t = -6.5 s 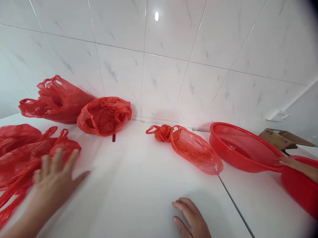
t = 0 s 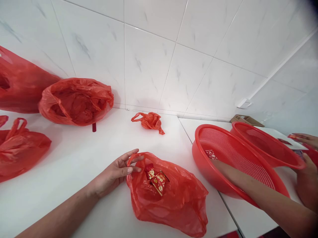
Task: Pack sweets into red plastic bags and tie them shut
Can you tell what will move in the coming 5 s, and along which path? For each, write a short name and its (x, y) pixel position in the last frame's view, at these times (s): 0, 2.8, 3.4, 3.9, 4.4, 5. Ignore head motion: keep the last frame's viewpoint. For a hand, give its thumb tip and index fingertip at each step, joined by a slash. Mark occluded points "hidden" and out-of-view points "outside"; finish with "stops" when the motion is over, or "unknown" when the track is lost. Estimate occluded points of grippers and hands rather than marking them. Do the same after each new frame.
red plastic bag: (168, 195) (149, 166) (148, 166) (145, 174) (145, 171) (151, 149)
handful of red and gold sweets: (157, 180) (157, 180) (157, 180) (157, 180) (157, 180) (142, 148)
red and white patterned sweet packet: (211, 155) hidden hidden (155, 163) (147, 155) (147, 141)
left hand: (133, 168)/(138, 151) (115, 143)/(112, 129) (113, 145)/(111, 132) (118, 151)/(117, 133) (120, 154)/(120, 134) (133, 142)/(130, 121)

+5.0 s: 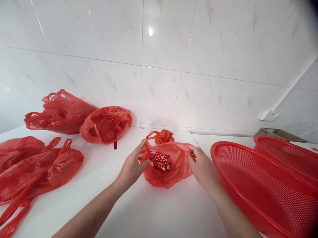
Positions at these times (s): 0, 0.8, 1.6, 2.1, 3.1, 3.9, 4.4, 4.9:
red plastic bag: (166, 167) (174, 159) (168, 174) (167, 174) (167, 171) (168, 169) (158, 167) (38, 143)
left hand: (150, 159)/(146, 140) (157, 115)/(159, 109) (156, 161)/(159, 162) (154, 161)/(157, 163) (158, 168)/(159, 171) (154, 165)/(149, 148) (145, 167)/(149, 164) (41, 147)/(22, 142)
right hand: (190, 155)/(185, 146) (206, 121)/(199, 123) (164, 159)/(161, 163) (176, 156)/(164, 166) (172, 162)/(169, 157) (182, 160)/(179, 158) (171, 168)/(168, 163) (167, 168)/(165, 166)

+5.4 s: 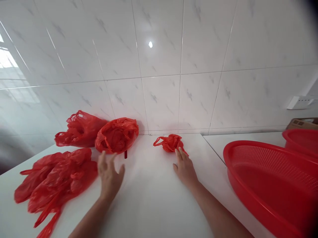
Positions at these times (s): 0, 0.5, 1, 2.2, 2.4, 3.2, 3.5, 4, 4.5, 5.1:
red plastic bag: (175, 143) (174, 152) (188, 150) (168, 156) (170, 154) (172, 154) (183, 161) (176, 164) (174, 169) (174, 170)
crumpled red plastic bag: (167, 144) (166, 148) (152, 149) (146, 143) stops
left hand: (123, 164)/(118, 154) (167, 169)/(164, 153) (154, 153)/(148, 146) (154, 153)/(154, 154) (151, 152)/(151, 153) unknown
right hand: (177, 164)/(176, 150) (176, 166)/(174, 166) (202, 166)/(205, 168) (193, 171)/(193, 174) (200, 168)/(200, 170) (196, 161)/(191, 161) (204, 156)/(195, 157) (197, 160)/(201, 168) (195, 161)/(194, 162) (184, 173)/(178, 172)

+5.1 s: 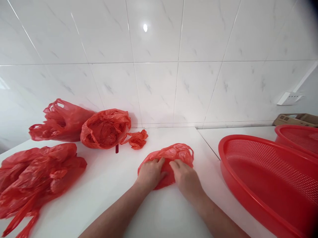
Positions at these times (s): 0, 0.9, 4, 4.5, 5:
red plastic bag: (168, 165) (169, 172) (175, 168) (179, 170) (174, 172)
left hand: (163, 169)/(162, 163) (171, 187)/(169, 174) (157, 150)/(157, 152) (159, 151)/(160, 150) (159, 151)/(158, 158)
right hand: (179, 169)/(173, 167) (183, 162)/(181, 164) unknown

